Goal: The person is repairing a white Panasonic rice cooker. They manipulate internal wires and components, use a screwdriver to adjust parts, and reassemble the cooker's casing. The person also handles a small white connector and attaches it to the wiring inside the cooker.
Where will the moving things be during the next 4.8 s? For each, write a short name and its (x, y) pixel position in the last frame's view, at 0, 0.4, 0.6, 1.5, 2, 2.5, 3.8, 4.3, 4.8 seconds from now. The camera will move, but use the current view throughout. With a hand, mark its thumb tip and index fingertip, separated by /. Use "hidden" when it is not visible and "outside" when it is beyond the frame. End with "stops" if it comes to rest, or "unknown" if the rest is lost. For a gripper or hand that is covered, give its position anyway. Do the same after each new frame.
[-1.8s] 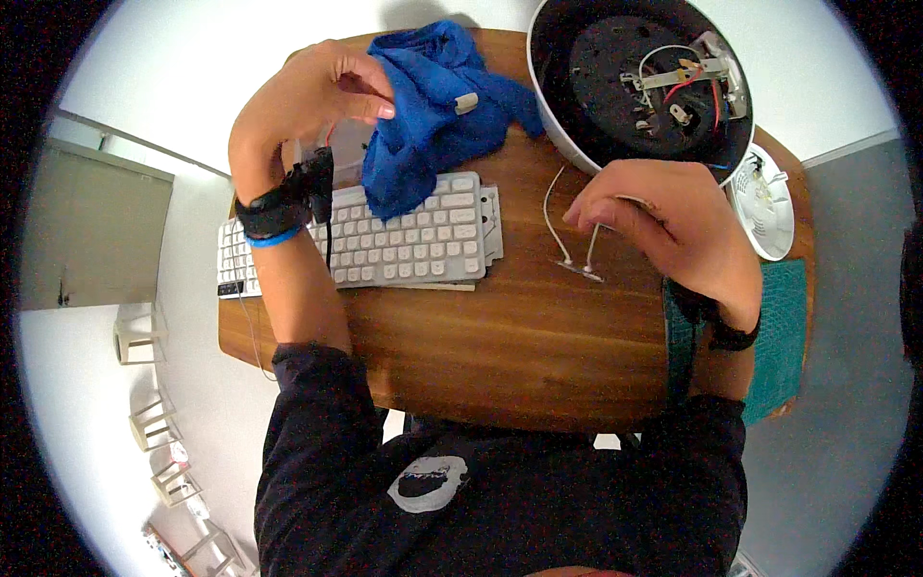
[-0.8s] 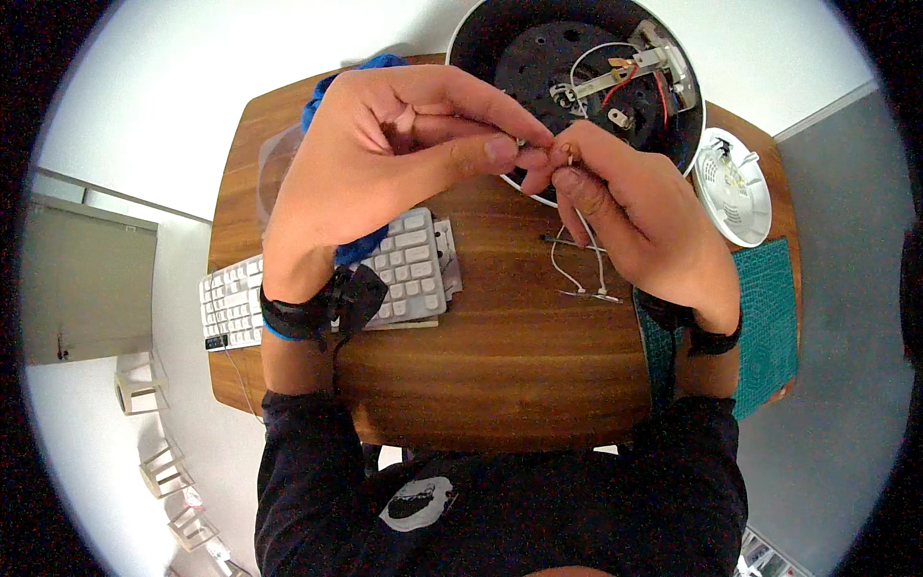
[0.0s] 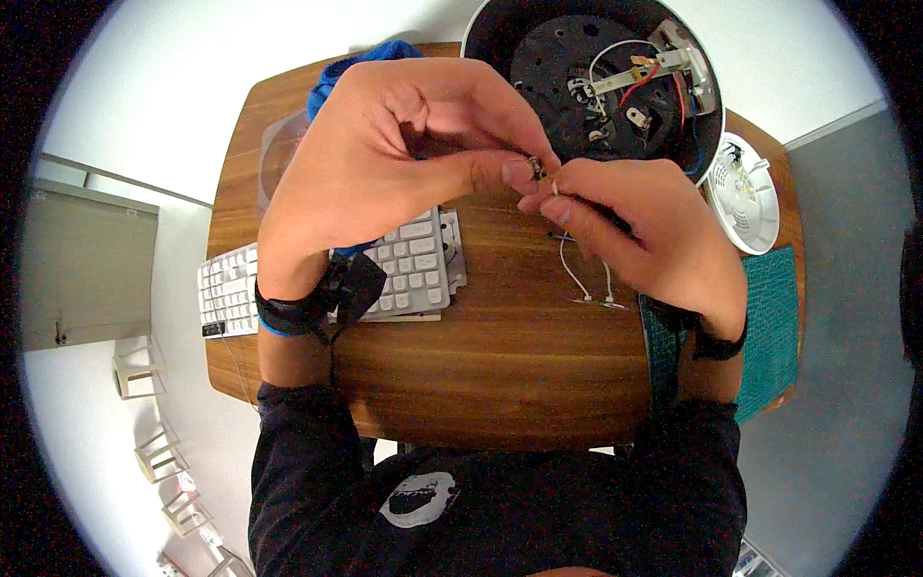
white wire with metal bracket: (597, 300) (588, 299) (579, 297) (533, 302) (537, 303) (545, 305) (599, 245) stops
small metal screw: (537, 167) (540, 201) (538, 212) hidden hidden hidden (593, 110) (604, 122) (607, 114)
left hand: (512, 172)/(529, 150) (518, 218)/(537, 186) (521, 227)/(541, 196) (309, 189)/(317, 182) (317, 189)/(315, 183) (302, 163)/(308, 154) (582, 107)/(540, 77) (597, 124)/(565, 94) (581, 148)/(598, 105)
right hand: (551, 215)/(557, 206) (562, 234)/(571, 219) (563, 233)/(561, 212) (547, 258)/(528, 240) (548, 258)/(530, 240) (547, 257)/(530, 242) (613, 147)/(603, 132) (611, 152)/(606, 141) (617, 139)/(612, 131)

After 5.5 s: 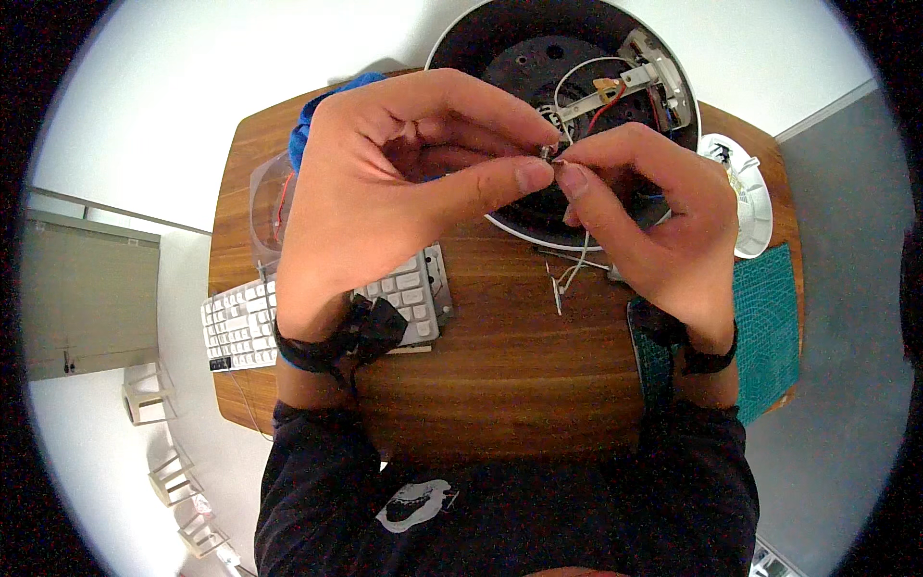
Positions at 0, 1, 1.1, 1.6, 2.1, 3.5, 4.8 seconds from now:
white wire with metal bracket: (561, 288) (553, 292) (544, 287) (544, 250) (445, 239) (526, 259) (558, 299)
small metal screw: (545, 151) (541, 162) (547, 159) (505, 103) (426, 48) (569, 182) hidden
left hand: (526, 173)/(535, 131) (521, 183)/(525, 146) (515, 170)/(523, 138) (461, 100)/(463, 78) (367, 58)/(371, 31) (532, 200)/(518, 177) (541, 280)/(560, 261)
right hand: (572, 174)/(569, 169) (567, 177)/(565, 167) (565, 187)/(561, 173) (553, 266)/(524, 220) (569, 297)/(548, 270) (588, 191)/(607, 194) (728, 128)/(727, 94)

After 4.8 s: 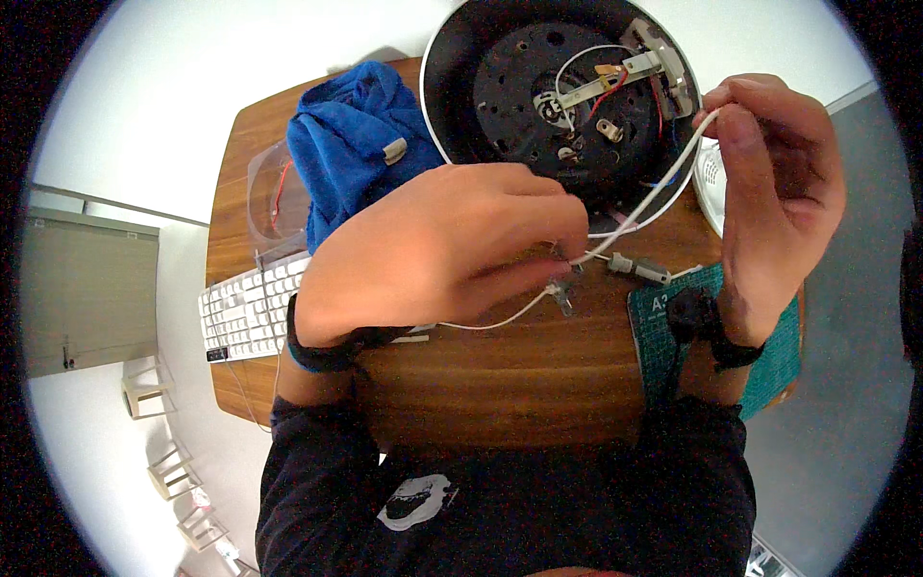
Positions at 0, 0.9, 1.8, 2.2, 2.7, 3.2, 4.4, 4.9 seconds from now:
white wire with metal bracket: (562, 286) (513, 73) (544, 157) (584, 172) (630, 244) (603, 246) (615, 264) (595, 276)
white rice cooker body: (560, 107) (560, 107) (567, 112) (578, 115) stops
short white internal cooker wire: (574, 56) (574, 56) (574, 56) (574, 56) (574, 56) (574, 56) (574, 56) (620, 49)
left hand: (544, 267)/(564, 247) (472, 105)/(484, 97) (494, 187)/(545, 145) (507, 243)/(590, 166) (530, 296)/(623, 233) (532, 283)/(621, 219) (544, 126)/(585, 95) (552, 85)/(579, 73)
right hand: (735, 116)/(735, 83) (637, 162)/(638, 148) (665, 164)/(666, 152) (684, 134)/(682, 113) (683, 135)/(677, 116) (684, 148)/(679, 128) (671, 165)/(664, 141) (653, 167)/(647, 145)

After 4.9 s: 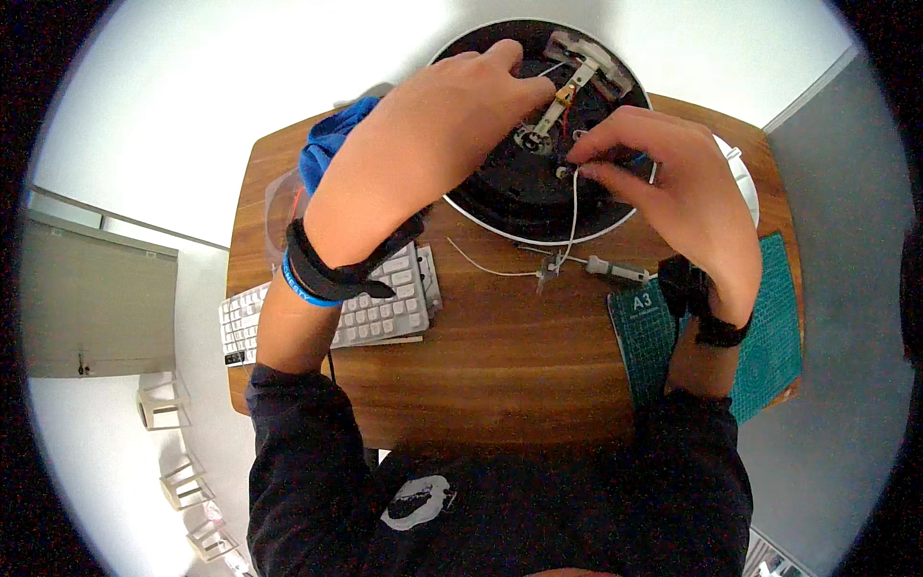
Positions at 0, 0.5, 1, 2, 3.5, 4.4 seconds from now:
short white internal cooker wire: (548, 71) (550, 75) (543, 89) (544, 77) (543, 72) (539, 67)
left hand: (504, 110)/(527, 96) (525, 126)/(531, 104) (528, 150)/(541, 130) (528, 155)/(541, 125) (540, 132)/(548, 111) (546, 130)/(553, 102)
right hand: (594, 169)/(588, 150) (593, 158)/(583, 138) (568, 176)/(560, 159) (566, 167)/(564, 148) (562, 144)/(575, 122) (570, 141)/(575, 120)

